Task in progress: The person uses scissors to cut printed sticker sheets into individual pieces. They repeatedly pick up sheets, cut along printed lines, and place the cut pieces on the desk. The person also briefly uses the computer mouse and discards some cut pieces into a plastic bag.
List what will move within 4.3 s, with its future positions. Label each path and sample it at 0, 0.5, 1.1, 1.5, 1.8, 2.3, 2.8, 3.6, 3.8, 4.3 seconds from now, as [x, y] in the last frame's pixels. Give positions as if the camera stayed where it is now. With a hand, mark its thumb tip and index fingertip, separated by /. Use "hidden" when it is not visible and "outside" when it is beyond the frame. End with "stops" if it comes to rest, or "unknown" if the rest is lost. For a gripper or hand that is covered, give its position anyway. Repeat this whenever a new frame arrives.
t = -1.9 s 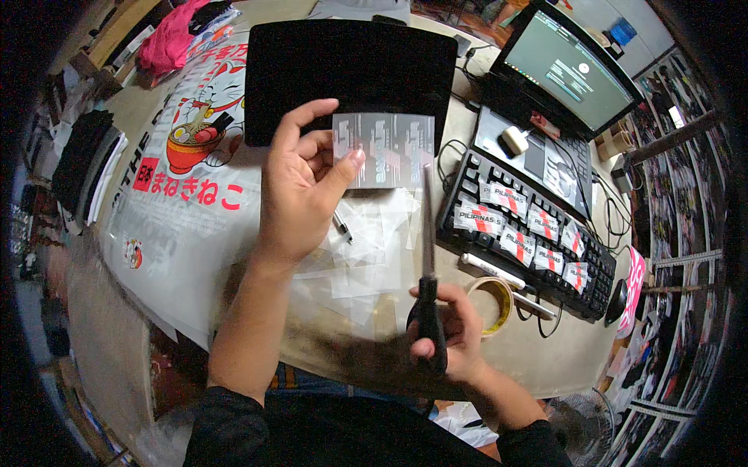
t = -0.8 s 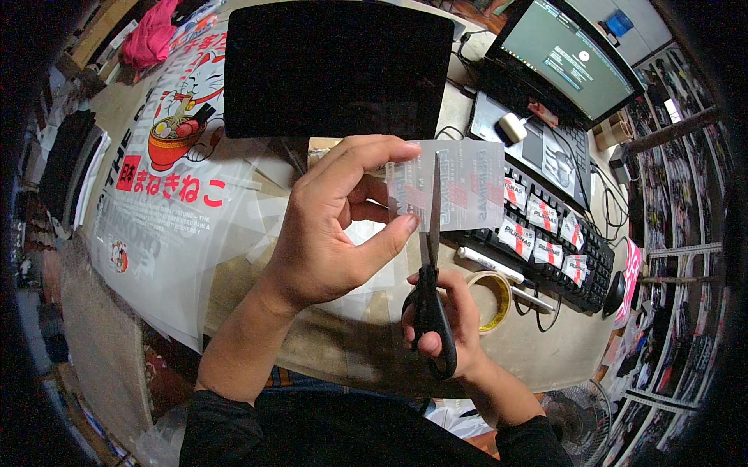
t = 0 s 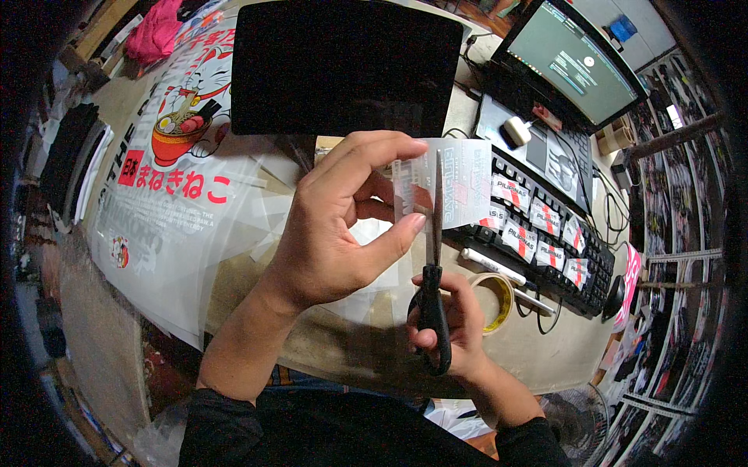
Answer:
black-handled scissors: [432, 272] [430, 272] [434, 263] [417, 267] [403, 263] [408, 268] [406, 252] [508, 234] [579, 190] [563, 182]
PILIPINAS printed sticker sheet: [442, 182] [442, 182] [436, 186] [419, 196] [427, 201] [390, 167] [431, 218] [435, 211] [434, 201] [443, 231]
small PILIPINAS sticker piece: hidden hidden hidden hidden [382, 208] [357, 188] [406, 275] [538, 253] [558, 249] [519, 238]
left hand: [416, 218]/[420, 148] [408, 217]/[414, 146] [416, 225]/[424, 153] [349, 140]/[413, 133] [359, 153]/[425, 155] [329, 145]/[363, 119] [387, 221]/[416, 211] [408, 213]/[426, 199] [417, 211]/[424, 173] [426, 236]/[436, 223]
right hand: [403, 341]/[420, 276] [401, 336]/[419, 277] [405, 328]/[423, 269] [391, 328]/[410, 275] [381, 315]/[397, 276] [390, 310]/[424, 262] [417, 294]/[459, 249] [488, 250]/[530, 219] [545, 209]/[564, 195] [538, 200]/[553, 194]

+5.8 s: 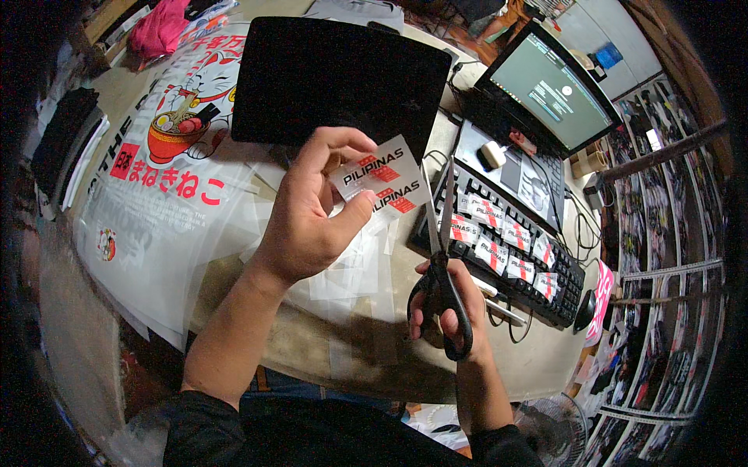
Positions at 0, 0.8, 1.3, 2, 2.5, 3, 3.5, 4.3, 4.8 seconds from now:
black-handled scissors: [439, 259] [422, 267] [411, 271] [411, 267] [408, 266] [413, 262] [400, 262] [394, 269] [393, 264]
PILIPINAS printed sticker sheet: [381, 179] [367, 198] [373, 199] [372, 197] [368, 194] [373, 205] [372, 222] [309, 227] [311, 192]
left hand: [374, 193]/[375, 148] [379, 199]/[366, 171] [382, 208]/[381, 167] [382, 212]/[378, 169] [382, 209]/[376, 163] [385, 223]/[383, 175] [359, 184]/[399, 160] [317, 236]/[342, 160] [325, 209]/[337, 172]
right hand: [442, 316]/[424, 264] [436, 323]/[409, 281] [404, 325]/[401, 278] [398, 326]/[397, 278] [394, 329]/[399, 275] [397, 321]/[402, 275] [391, 321]/[394, 278] [385, 320]/[389, 286] [387, 315]/[393, 278]

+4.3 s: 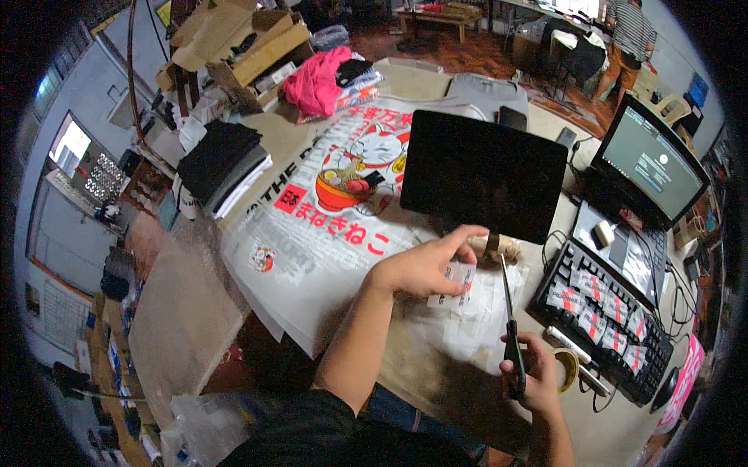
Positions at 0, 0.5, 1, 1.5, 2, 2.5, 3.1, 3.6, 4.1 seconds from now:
black-handled scissors: [512, 327] [512, 322] [520, 322] [523, 329] [532, 329] [534, 326] [532, 324] [529, 325] [517, 324]
PILIPINAS printed sticker sheet: [453, 284] [460, 257] [471, 222] [513, 239] [540, 260] [548, 270] [544, 265] [533, 265] [522, 276]
left hand: [458, 292]/[485, 234] [468, 272]/[481, 244] [466, 222]/[451, 198] [500, 244]/[497, 228] [526, 282]/[529, 259] [532, 294]/[537, 268] [531, 290]/[535, 262] [523, 266]/[516, 225] [512, 248]/[542, 245]
right hand: [495, 366]/[505, 341] [499, 362]/[510, 335] [504, 362]/[513, 335] [522, 365]/[508, 341] [515, 366]/[518, 334] [513, 366]/[522, 331] [500, 364]/[520, 331] [495, 366]/[516, 334] [491, 364]/[508, 333]

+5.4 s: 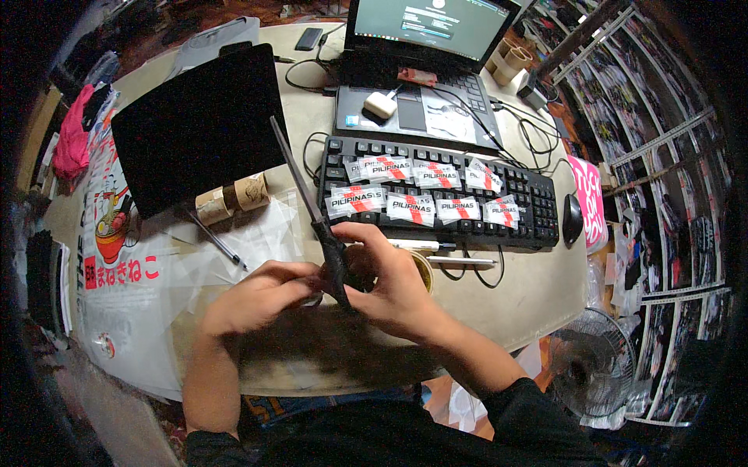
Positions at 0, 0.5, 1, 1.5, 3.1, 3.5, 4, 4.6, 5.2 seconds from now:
black-handled scissors: [321, 231] [500, 147] [490, 144] [411, 210] [325, 262] [329, 259] [327, 260] [326, 260] [313, 264]
PILIPINAS printed sticker sheet: [311, 297] [284, 232] [271, 218] [252, 200] [255, 199] [261, 201] [252, 200] [247, 208] [252, 221]
left hand: [309, 285]/[324, 285] [291, 247]/[304, 216] [286, 225]/[281, 199] [262, 195]/[256, 184] [265, 226]/[252, 199] [273, 233]/[258, 203] [266, 233]/[251, 202] [245, 228]/[215, 192] [234, 214]/[205, 180]
right hand: [336, 288]/[336, 227] [469, 185]/[487, 159] [484, 171]/[496, 146] [415, 215]/[426, 178] [319, 322]/[316, 271] [319, 325]/[318, 271] [314, 328]/[318, 270] [315, 327]/[318, 273] [310, 327]/[310, 278]

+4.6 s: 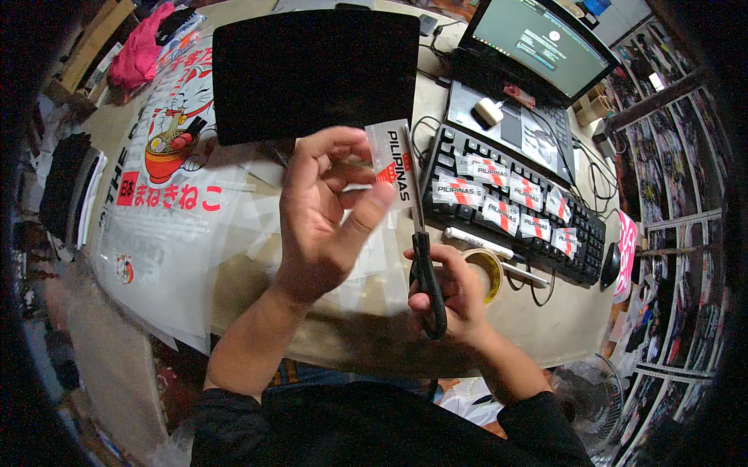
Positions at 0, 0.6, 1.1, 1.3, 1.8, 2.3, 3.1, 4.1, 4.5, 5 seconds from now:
black-handled scissors: [421, 239] [404, 240] [383, 241] [437, 223] [525, 185] [588, 187] [536, 319] [532, 321] stops
PILIPINAS printed sticker sheet: [392, 166] [379, 180] [323, 181] [341, 171] [475, 211] [553, 233] hidden hidden hidden hidden
ballpoint pen: [282, 170] [282, 170] [282, 170] [282, 170] [282, 170] [282, 170] [282, 170] [174, 246] [161, 206] [161, 206]
left hand: [382, 185]/[358, 138] [362, 167]/[335, 122] [306, 167]/[303, 121] [324, 162]/[322, 136] [411, 227]/[410, 206] [378, 198]/[379, 176] [347, 241]/[342, 203] [187, 238]/[179, 226] [257, 196]/[236, 164] [273, 208]/[251, 174]
right hand: [401, 303]/[410, 250] [393, 302]/[401, 253] [388, 296]/[386, 260] [419, 264]/[434, 221] [505, 217]/[531, 184] [575, 212]/[589, 204] [541, 351]/[546, 326] [386, 167]/[392, 134] [352, 229]/[371, 187] [300, 264]/[307, 195]

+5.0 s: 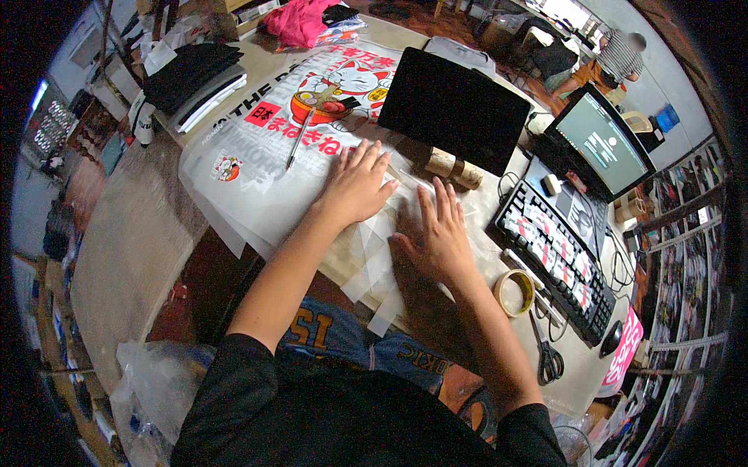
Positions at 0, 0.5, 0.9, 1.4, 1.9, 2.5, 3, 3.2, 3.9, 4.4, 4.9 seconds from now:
large clear plastic bag: [158, 397] [158, 397] [158, 397] [174, 407] [169, 391] [202, 352] [198, 343] [203, 339] [238, 367] [229, 364] [233, 347]
left hand: [397, 185]/[387, 157] [390, 196]/[385, 178] [256, 222]/[250, 202] [135, 380]/[112, 378] [195, 302]/[199, 312] [298, 303]/[290, 290] [338, 278]/[334, 261] [259, 297]/[262, 279] [244, 284]/[241, 272] [303, 323]/[279, 283] [360, 305]/[357, 303]
right hand: [398, 234]/[427, 187] [405, 232]/[423, 190] [394, 233]/[412, 187] [420, 221]/[420, 188] [396, 244]/[414, 186] [400, 249]/[414, 192] [390, 255]/[404, 199] [390, 258]/[405, 201] [382, 258]/[401, 205] [385, 237]/[409, 191] [375, 233]/[404, 192]

